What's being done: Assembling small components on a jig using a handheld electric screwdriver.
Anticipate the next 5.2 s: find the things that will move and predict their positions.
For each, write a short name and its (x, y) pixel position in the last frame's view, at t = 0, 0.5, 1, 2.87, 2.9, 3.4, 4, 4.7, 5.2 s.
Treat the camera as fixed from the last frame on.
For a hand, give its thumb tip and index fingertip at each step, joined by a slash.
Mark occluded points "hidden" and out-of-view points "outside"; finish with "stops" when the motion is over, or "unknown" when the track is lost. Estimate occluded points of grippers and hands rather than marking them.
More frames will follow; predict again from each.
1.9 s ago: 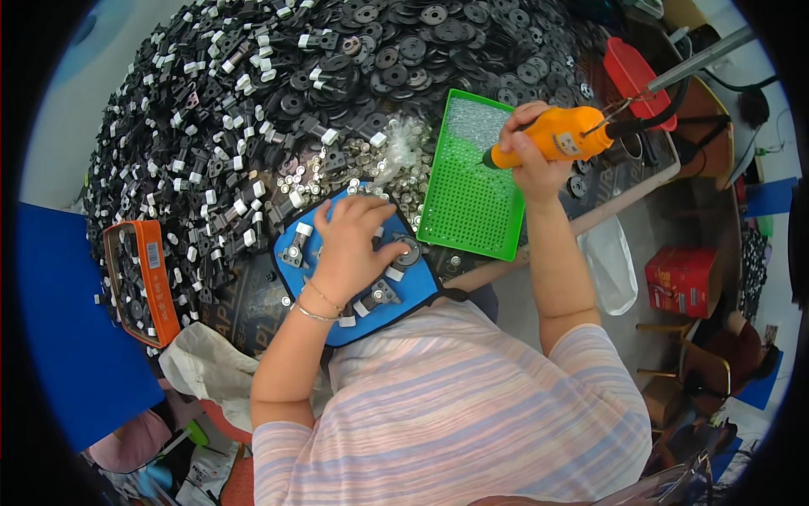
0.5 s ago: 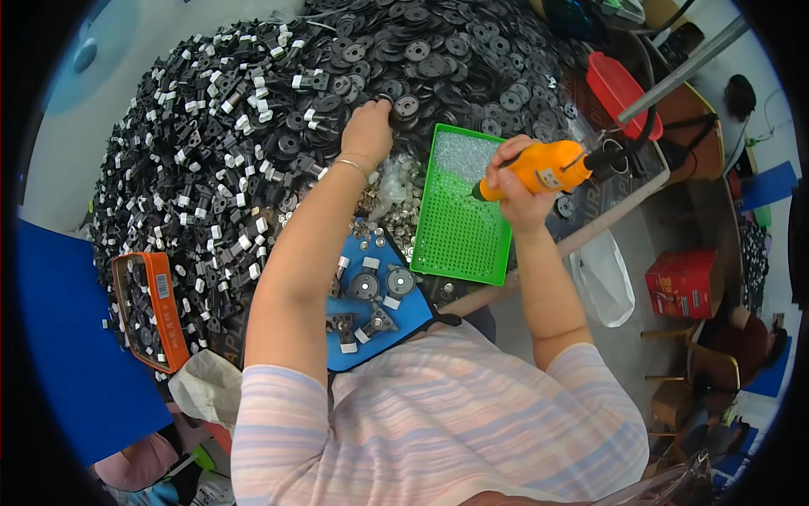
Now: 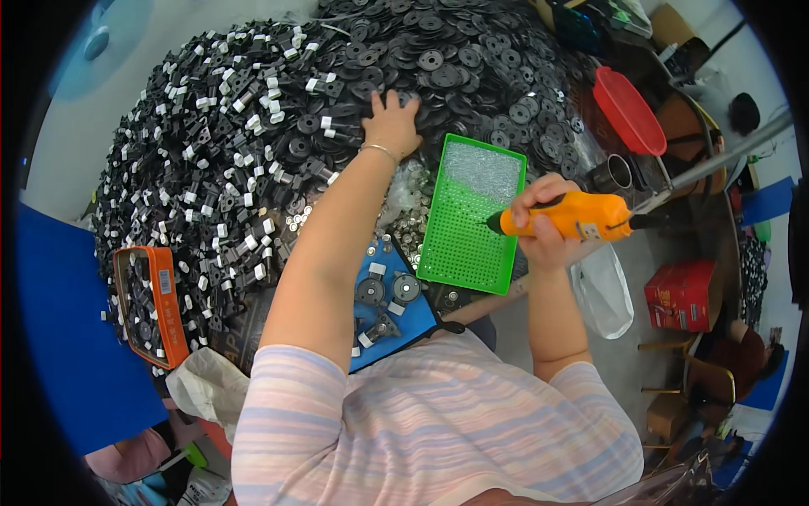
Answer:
orange electric screwdriver: (571, 218) (574, 228) (533, 240) (424, 257) (422, 256) (403, 248) (390, 243) (380, 247) (355, 239)
black plastic disc: hidden hidden (323, 233) (340, 285) stops
left hand: (416, 131)/(415, 103) (373, 151)/(379, 143) (325, 249)/(338, 210) (351, 298)/(341, 268) stops
right hand: (529, 217)/(543, 195) (545, 232)/(551, 206) (498, 251)/(503, 220) (377, 285)/(381, 259) (374, 283)/(376, 257) (355, 277)/(353, 249) (342, 278)/(341, 249) (334, 281)/(333, 251) (317, 271)/(312, 248)

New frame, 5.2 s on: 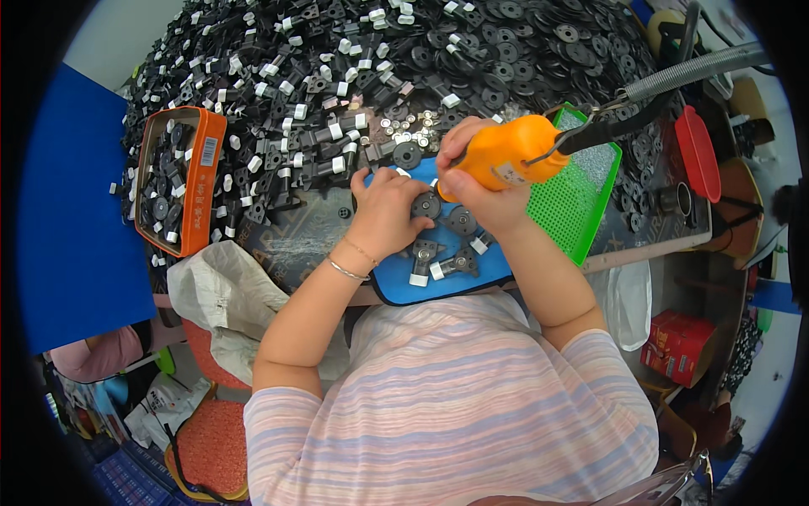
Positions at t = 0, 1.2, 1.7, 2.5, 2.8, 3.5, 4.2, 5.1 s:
orange electric screwdriver: (506, 154) (643, 161) (638, 154) (634, 179) (622, 175) (597, 177) (552, 166) (476, 140)
black plastic disc: (407, 154) (407, 154) (407, 154) (391, 178) (386, 187) (381, 192) stops
left hand: (425, 224)/(425, 193) (416, 225)/(417, 193) (404, 202)/(404, 166) (393, 193)/(390, 190) (388, 211)/(382, 182) (393, 210)/(373, 180) stops
right hand: (442, 175)/(453, 148) (615, 145)/(627, 137) (614, 139)/(623, 133) (602, 168)/(613, 150) (585, 169)/(594, 147) (554, 177)/(561, 150) (484, 178)/(501, 148) (404, 170)/(414, 139)

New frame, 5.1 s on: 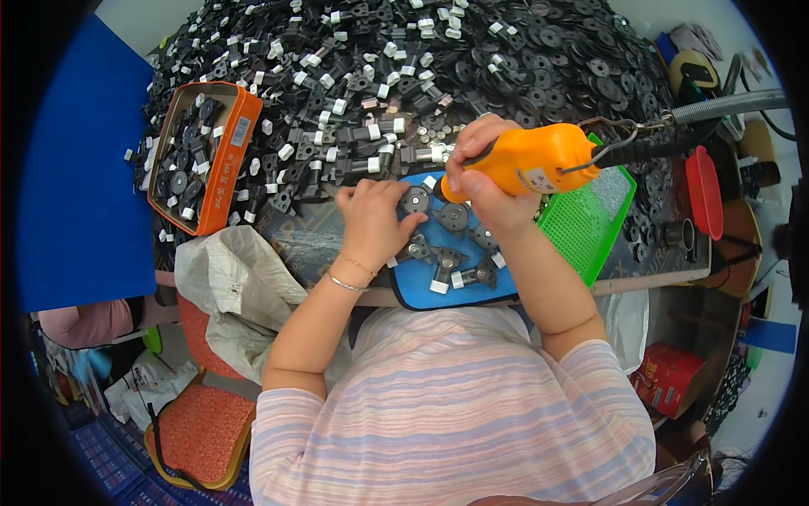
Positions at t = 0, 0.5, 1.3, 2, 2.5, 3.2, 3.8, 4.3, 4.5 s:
orange electric screwdriver: (526, 161) (499, 152) (579, 156) (646, 200) (647, 200) (678, 253) (662, 243) (596, 226) (578, 226)
left hand: (422, 218)/(407, 188) (421, 219)/(409, 191) (420, 219)/(406, 191) (415, 218)/(404, 186) (411, 222)/(399, 186) (515, 130)/(507, 114) (426, 216)/(438, 213) (406, 258)/(400, 231) (424, 260)/(403, 230)
right hand: (455, 178)/(470, 151) (435, 171)/(443, 147) (529, 182)/(531, 148) (619, 182)/(630, 177) (619, 182)/(630, 177) (657, 234)/(668, 227) (644, 240)/(649, 215) (560, 235)/(562, 200) (532, 238)/(534, 202)

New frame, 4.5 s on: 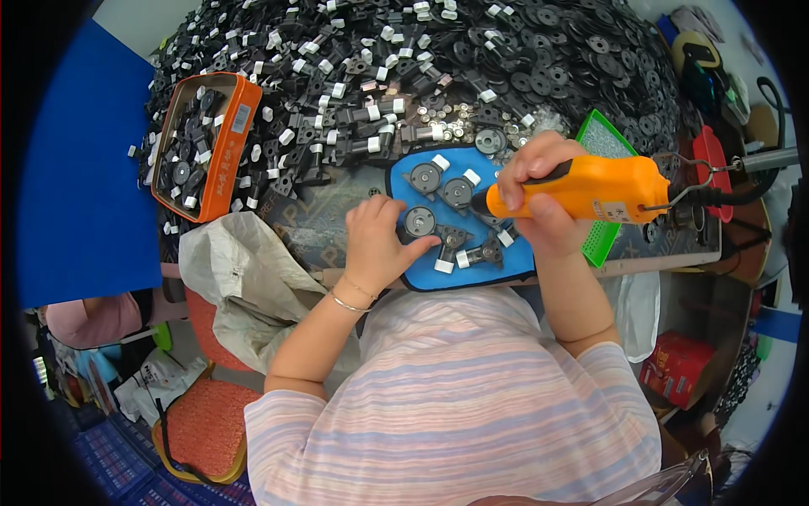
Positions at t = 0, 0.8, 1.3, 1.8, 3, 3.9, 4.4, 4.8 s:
orange electric screwdriver: (583, 190) (542, 194) (541, 192) (509, 182) (651, 145) (657, 167) (674, 183) (681, 213)
black plastic disc: (418, 223) (403, 237) (416, 228) stops
left hand: (428, 240)/(407, 211) (415, 256)/(406, 210) (424, 248)/(412, 216) (426, 246)/(411, 218) (425, 246)/(410, 216) (419, 220)/(400, 178) (429, 138)/(424, 119) (430, 100)/(421, 95)
right hand: (535, 204)/(536, 167) (466, 219)/(476, 186) (467, 218)/(472, 180) (434, 214)/(439, 186) (619, 142)/(623, 122) (634, 149)/(642, 142) (652, 165)/(663, 158) (663, 198)/(670, 186)

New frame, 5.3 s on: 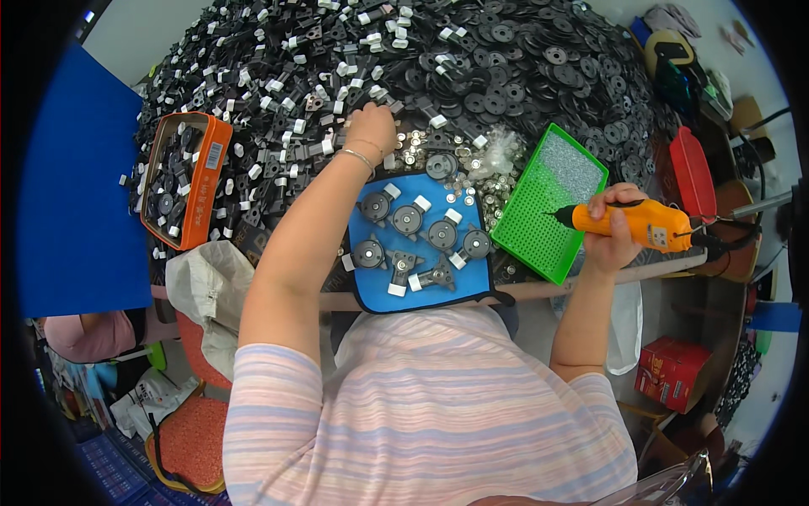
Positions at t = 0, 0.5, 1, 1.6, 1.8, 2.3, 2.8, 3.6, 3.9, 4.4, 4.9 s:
orange electric screwdriver: (636, 223) (635, 229) (603, 218) (550, 238) (536, 239) (481, 238) (452, 237) (514, 251) (577, 201) (610, 176) (614, 171)
black plastic disc: hidden (395, 114) (406, 260) (407, 260) (405, 263) (406, 264) (405, 265) (414, 264) (416, 265) (405, 263) (405, 264)
left hand: (386, 130)/(382, 119) (390, 138)/(390, 130) (386, 278)/(397, 265) (414, 280)/(402, 245) (407, 283)/(403, 250) (405, 283)/(405, 252) (402, 282)/(404, 253) (410, 282)/(415, 250) (410, 282)/(415, 251) (411, 278)/(406, 240) (408, 247)/(402, 220)
right hand: (612, 212)/(622, 196) (612, 221)/(618, 201) (578, 220)/(580, 191) (505, 251)/(506, 218) (492, 257)/(490, 220) (413, 266)/(419, 244) (409, 288)/(399, 260) (475, 307)/(455, 273) (530, 230)/(522, 193) (582, 159)/(596, 152) (586, 156)/(597, 148)

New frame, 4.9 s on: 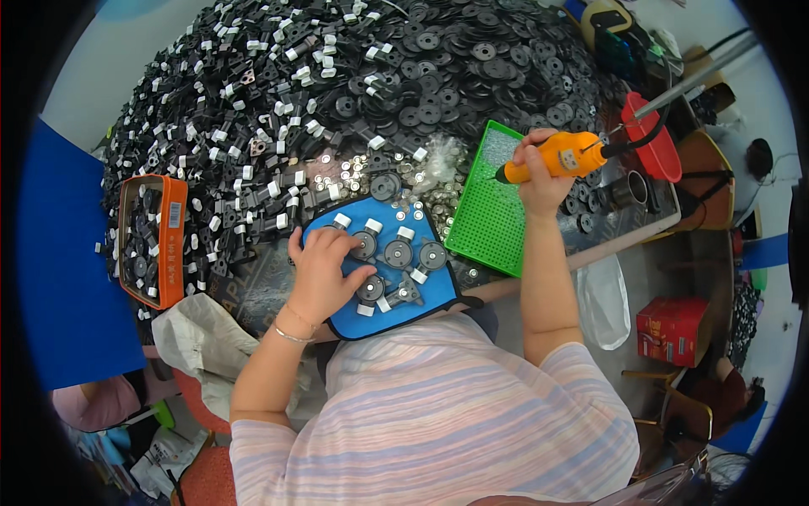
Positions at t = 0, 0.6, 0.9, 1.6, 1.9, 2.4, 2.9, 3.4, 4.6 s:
orange electric screwdriver: (557, 157) (558, 157) (558, 157) (561, 151) (573, 192) (542, 231) (518, 267) (474, 269) (587, 191)
black plastic disc: (386, 185) (388, 185) (382, 189) (375, 283) (401, 295) (403, 292) (407, 293) (408, 293) (432, 292)
left hand: (368, 270)/(357, 246) (387, 203)/(380, 176) (381, 204)/(376, 174) (373, 295)/(381, 285) (403, 297)/(405, 287) (411, 311)/(396, 276) (413, 306)/(406, 278) (412, 306)/(406, 280) (436, 308)/(433, 278)
right hand: (526, 147)/(536, 137) (524, 147)/(535, 139) (524, 147)/(536, 138) (528, 139)/(541, 131) (546, 187)/(547, 165) (510, 248)/(503, 213) (480, 294)/(472, 259) (416, 299)/(417, 274) (554, 181)/(567, 168)

